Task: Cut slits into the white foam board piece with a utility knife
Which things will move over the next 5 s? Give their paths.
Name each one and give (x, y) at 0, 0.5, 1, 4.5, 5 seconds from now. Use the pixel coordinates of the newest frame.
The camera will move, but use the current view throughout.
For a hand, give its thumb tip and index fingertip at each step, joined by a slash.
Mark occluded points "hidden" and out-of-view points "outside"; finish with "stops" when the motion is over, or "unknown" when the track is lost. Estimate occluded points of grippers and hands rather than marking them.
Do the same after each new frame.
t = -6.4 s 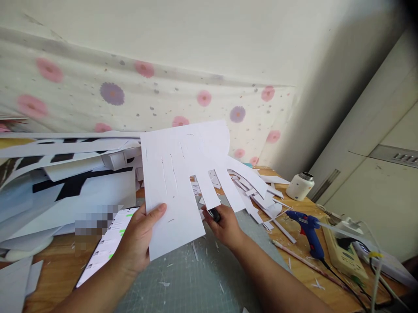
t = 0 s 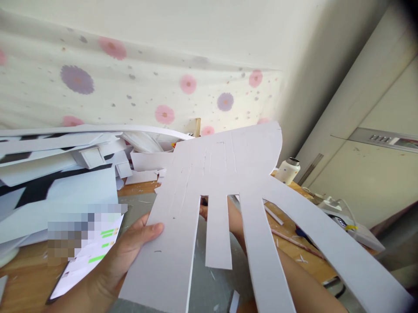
slotted white foam board: (216, 191) (214, 187) (198, 175) (151, 186) (153, 187)
black utility knife: hidden hidden (199, 191) (208, 206) (210, 207)
left hand: (169, 228)/(179, 216) (166, 222)/(178, 204) (164, 218)/(170, 202) unknown

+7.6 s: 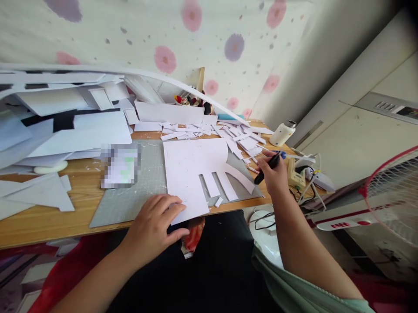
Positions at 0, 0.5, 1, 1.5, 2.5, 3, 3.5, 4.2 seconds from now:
black utility knife: (268, 168) (265, 172) (229, 184) (242, 167) (216, 181) (208, 181) (206, 182) (203, 182)
left hand: (185, 223)/(183, 208) (177, 217)/(185, 212) stops
right hand: (259, 157)/(262, 153) (259, 165)/(277, 147) (229, 170)/(226, 157) (238, 160)/(221, 166) (198, 188)/(203, 179) (188, 185)/(187, 183) (185, 184)/(187, 190) (180, 184)/(186, 191)

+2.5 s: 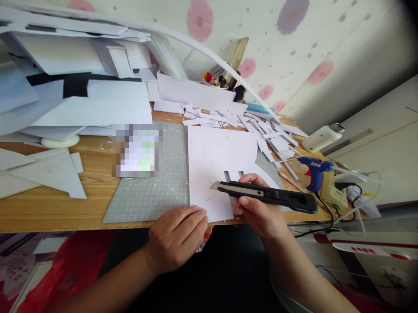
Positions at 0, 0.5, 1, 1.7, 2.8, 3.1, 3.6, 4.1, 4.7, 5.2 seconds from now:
black utility knife: (265, 194) (256, 192) (245, 189) (242, 189) (246, 192) (250, 191) (255, 187) (269, 186) (273, 185) (262, 185)
right hand: (239, 198)/(242, 186) (227, 193)/(222, 188) (217, 187)/(217, 194) (213, 187)/(217, 194) (217, 190)/(221, 196) (221, 189)/(226, 195) (228, 188)/(231, 193) (242, 185)/(244, 190) (249, 183)/(249, 189) (235, 182)/(236, 189)

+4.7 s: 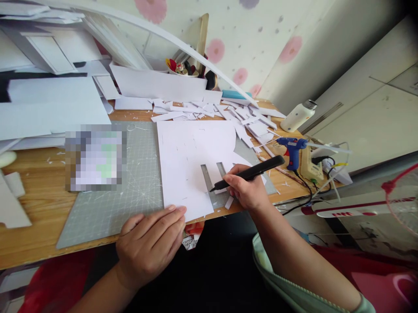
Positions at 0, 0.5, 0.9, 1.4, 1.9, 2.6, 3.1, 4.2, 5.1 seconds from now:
black utility knife: (248, 173) (233, 175) (213, 183) (212, 185) (217, 185) (237, 177) (247, 175) (250, 172) (251, 183)
left hand: (178, 219)/(186, 221) (180, 223)/(186, 221) (180, 223)/(186, 220) (179, 224)/(186, 221) (178, 222)/(184, 223) (178, 221)/(186, 223) (179, 219)/(187, 221) (177, 219)/(187, 221) (188, 220)/(189, 202)
right hand: (224, 175)/(227, 181) (203, 177)/(209, 183) (187, 183)/(194, 191) (183, 187)/(191, 193) (186, 189)/(196, 195) (211, 182)/(218, 187) (222, 178)/(228, 184) (226, 175)/(233, 181) (226, 181)/(226, 180)

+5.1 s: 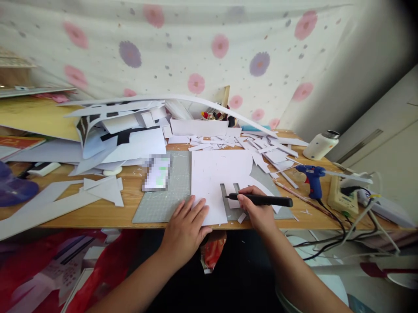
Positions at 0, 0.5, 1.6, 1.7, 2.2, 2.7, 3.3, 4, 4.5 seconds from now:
black utility knife: (259, 199) (261, 200) (274, 207) (273, 209) (253, 218) (259, 215) (263, 217) (272, 197) (289, 198)
left hand: (208, 224)/(209, 209) (204, 223)/(208, 216) (194, 222)/(193, 211) (190, 219)/(191, 211) (194, 218)/(198, 209) (191, 202)/(192, 193) (209, 228)/(211, 213) (209, 221)/(213, 232) (197, 219)/(201, 201)
right hand: (238, 195)/(239, 196) (238, 195)/(238, 192) (253, 193)/(260, 181) (254, 195)/(262, 181) (245, 206)/(247, 194) (251, 200)/(255, 188) (255, 201)/(261, 189) (262, 187)/(260, 177) (263, 188)/(265, 177)

